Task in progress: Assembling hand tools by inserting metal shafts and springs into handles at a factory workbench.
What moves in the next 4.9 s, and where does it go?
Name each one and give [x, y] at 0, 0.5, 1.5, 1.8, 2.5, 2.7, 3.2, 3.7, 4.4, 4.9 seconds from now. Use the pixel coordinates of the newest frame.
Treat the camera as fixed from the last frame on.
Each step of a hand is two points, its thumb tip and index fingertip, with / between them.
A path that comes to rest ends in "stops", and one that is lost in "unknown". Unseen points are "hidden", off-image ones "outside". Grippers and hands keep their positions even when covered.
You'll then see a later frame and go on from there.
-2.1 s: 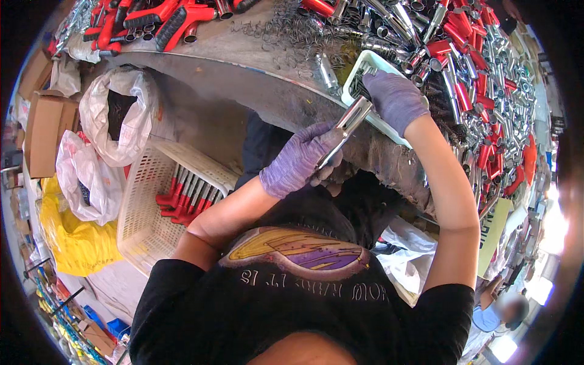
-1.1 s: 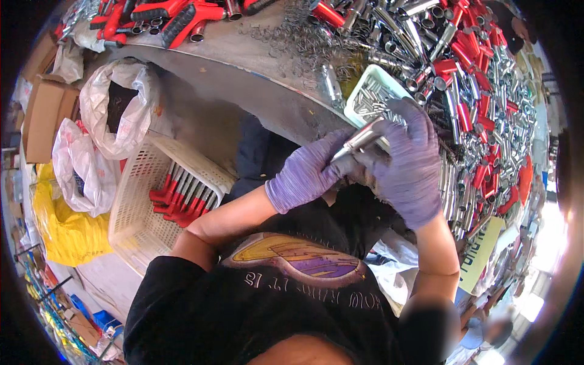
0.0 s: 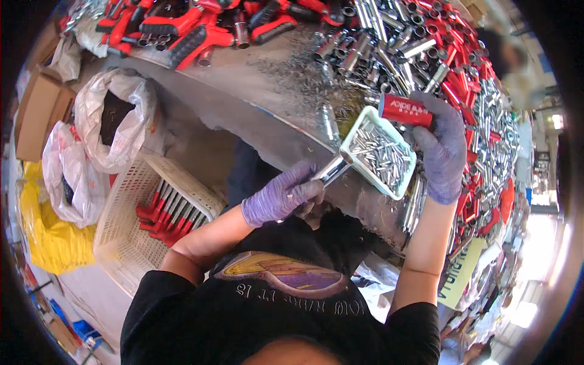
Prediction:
chrome barrel tube: [328, 172] [351, 209] [344, 155] [346, 156] [342, 150] [340, 155] [343, 164] [354, 172] [352, 187] [352, 198]
red printed sleeve: [405, 111] [382, 205] [375, 152] [376, 154] [370, 141] [370, 151] [375, 170] [388, 182] [378, 202] [377, 216]
black coil spring: hidden hidden hidden [407, 153] [408, 132] [406, 147] [399, 176] hidden hidden hidden
red and black pistol-grip handle: hidden hidden hidden hidden outside [489, 98] [453, 184] [433, 192] [407, 237] [403, 243]
left hand: [318, 186]/[322, 184] [355, 221]/[361, 205] [355, 176]/[354, 145] [357, 178]/[358, 147] [357, 171]/[355, 142] [354, 176]/[352, 146] [349, 186]/[355, 156] [357, 194]/[362, 163] [341, 193]/[350, 174] [350, 198]/[359, 186]
right hand: [415, 129]/[420, 100] [396, 216]/[393, 192] [455, 160]/[453, 151] [417, 158]/[410, 146] [368, 3]/[381, 2] [487, 111]/[489, 74] [446, 212]/[456, 170] [427, 204]/[432, 183] [412, 219]/[404, 215] [403, 240]/[406, 226]

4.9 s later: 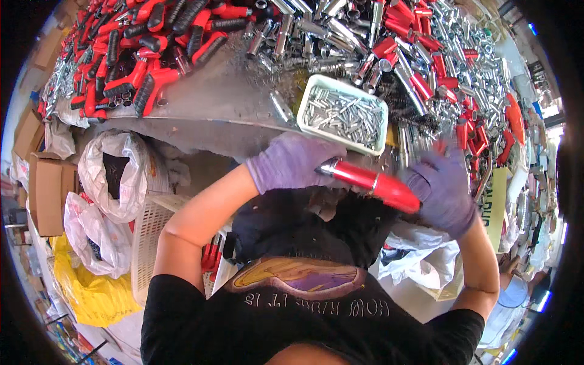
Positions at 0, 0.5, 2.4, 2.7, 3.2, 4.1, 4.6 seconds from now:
chrome barrel tube: [326, 167] [319, 159] [328, 179] [325, 178] [330, 167] [322, 170] [324, 173]
red printed sleeve: [354, 175] [344, 166] hidden hidden hidden hidden hidden
red and black pistol-grip handle: [398, 194] [389, 188] hidden hidden hidden [294, 202] hidden
silver metal nozzle: hidden hidden hidden hidden [455, 87] [367, 161] [348, 172]
left hand: [324, 168]/[328, 153] [313, 166]/[321, 152] [336, 188]/[335, 176] [334, 190]/[335, 181] [338, 185]/[335, 169] [329, 185]/[327, 169] [336, 186]/[336, 164]
right hand: [395, 191]/[395, 175] [386, 212]/[390, 202] [481, 98]/[481, 97] [491, 96]/[494, 99] [458, 93]/[455, 87] [377, 173]/[372, 147] [371, 183]/[369, 155]

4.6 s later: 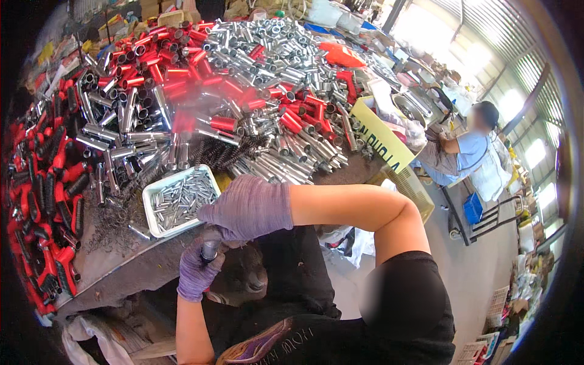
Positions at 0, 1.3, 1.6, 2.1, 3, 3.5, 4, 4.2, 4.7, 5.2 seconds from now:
chrome barrel tube: [209, 254] [222, 288] [251, 285] hidden hidden hidden hidden [225, 279] outside hidden
red printed sleeve: hidden [245, 287] [263, 285] hidden hidden hidden [245, 290] [249, 276] outside hidden
red and black pistol-grip handle: hidden [259, 282] [282, 284] [272, 285] hidden hidden [266, 295] [287, 277] outside outside
silver metal nozzle: [211, 245] [181, 287] hidden hidden hidden hidden hidden [203, 282] [131, 360] hidden
left hand: [225, 256]/[213, 240] [211, 287]/[200, 281] [253, 281]/[255, 279] [266, 282]/[266, 281] [283, 287]/[274, 268] [268, 289]/[268, 281] [228, 279]/[227, 271] [188, 276]/[189, 271] [159, 361]/[160, 360] [231, 361]/[223, 360]
right hand: [234, 238]/[217, 218] [273, 295]/[235, 266] [282, 299]/[266, 281] [269, 297]/[257, 283] [269, 284]/[261, 274] [250, 296]/[247, 288] [263, 298]/[253, 287] [266, 269]/[260, 276] [216, 316]/[212, 315] [227, 305]/[224, 304]

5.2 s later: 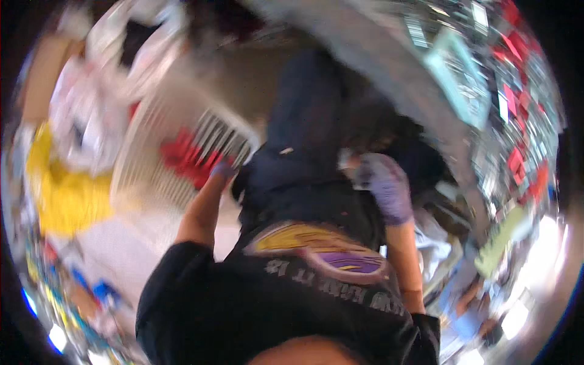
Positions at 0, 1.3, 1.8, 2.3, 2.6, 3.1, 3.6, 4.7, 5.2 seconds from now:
steel inner shaft: hidden [434, 124] [388, 49] [434, 43] [430, 39] [434, 31] [451, 56] hidden [429, 117]
chrome barrel tube: hidden hidden hidden hidden hidden hidden [508, 60] [473, 123] [453, 105]
left hand: [231, 170]/[225, 161] [443, 140]/[442, 124] [396, 78]/[388, 58] [434, 56]/[423, 40] [433, 54]/[420, 29] [426, 45]/[418, 28] [441, 66]/[435, 57] [479, 129]/[465, 132] [452, 124]/[443, 115]
right hand: [373, 162]/[363, 156] [474, 116]/[473, 107] [423, 37]/[428, 27] [500, 38]/[492, 30] [461, 26]/[454, 20] [481, 44]/[480, 33] [534, 69]/[529, 54] [493, 99]/[478, 97] [476, 77]/[470, 75]

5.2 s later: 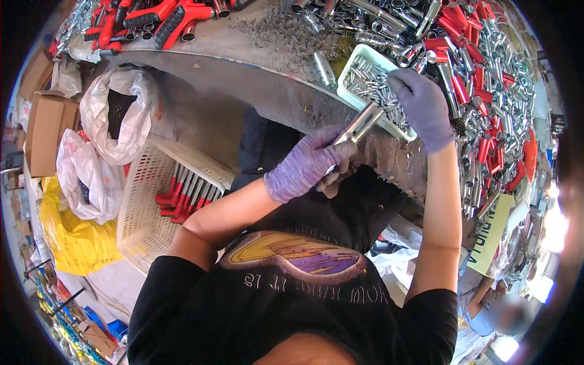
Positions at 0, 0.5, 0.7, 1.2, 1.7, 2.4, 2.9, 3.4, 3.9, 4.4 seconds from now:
steel inner shaft: [334, 146] [320, 151] [320, 152] hidden hidden hidden hidden hidden hidden hidden
chrome barrel tube: [360, 125] [342, 112] [344, 107] [353, 114] [370, 165] [385, 120] [393, 106] [391, 105] [377, 144] [330, 104]
red printed sleeve: hidden hidden hidden hidden [490, 95] [490, 95] [484, 97] [460, 100] [412, 138] [362, 82]
small steel pin: hidden hidden [373, 79] [357, 120] hidden hidden hidden hidden hidden hidden
left hand: [354, 147]/[357, 136] [337, 132]/[339, 132] [339, 128]/[341, 128] [352, 134]/[353, 123] [366, 185]/[371, 152] [394, 138]/[397, 116] [379, 126]/[380, 101] [373, 123]/[372, 119] [389, 157]/[383, 147] [352, 117]/[342, 96]
right hand: [389, 81]/[388, 79] [362, 79]/[363, 66] [375, 79]/[379, 68] [364, 126]/[367, 117] [380, 176]/[388, 153] [393, 96]/[410, 101] [462, 93]/[474, 97] [461, 116]/[463, 86] [426, 144]/[427, 108] [438, 123]/[439, 110]

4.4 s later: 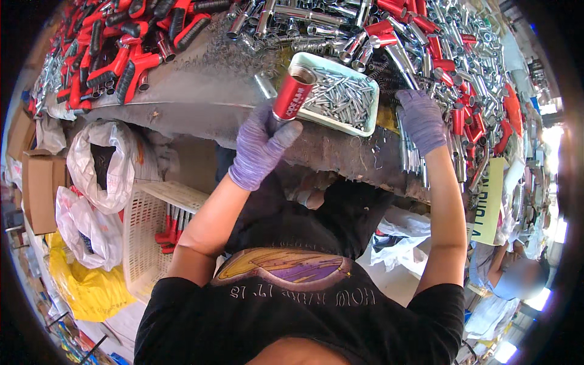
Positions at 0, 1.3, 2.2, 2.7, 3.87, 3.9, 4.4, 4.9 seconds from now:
chrome barrel tube: [276, 122] [256, 114] [254, 106] [281, 120] [293, 129] [294, 129] [298, 137] [298, 133]
red printed sleeve: [293, 95] [257, 86] [250, 77] [304, 102] [314, 121] [315, 124] [321, 133] [317, 132]
black coil spring: hidden [285, 54] [271, 49] [353, 87] hidden hidden hidden hidden
red and black pistol-grip handle: hidden hidden outside [396, 44] [384, 113] [387, 115] [387, 126] [388, 136]
left hand: [298, 129]/[288, 110] [274, 120]/[273, 89] [268, 110]/[274, 95] [296, 138]/[297, 106] [307, 139]/[301, 111] [308, 140]/[303, 113] [304, 152]/[301, 124] [308, 149]/[309, 121]
right hand: [402, 108]/[400, 94] outside outside [406, 80]/[388, 18] [375, 132]/[373, 98] [375, 135]/[373, 99] [376, 143]/[376, 113] [377, 154]/[367, 121]

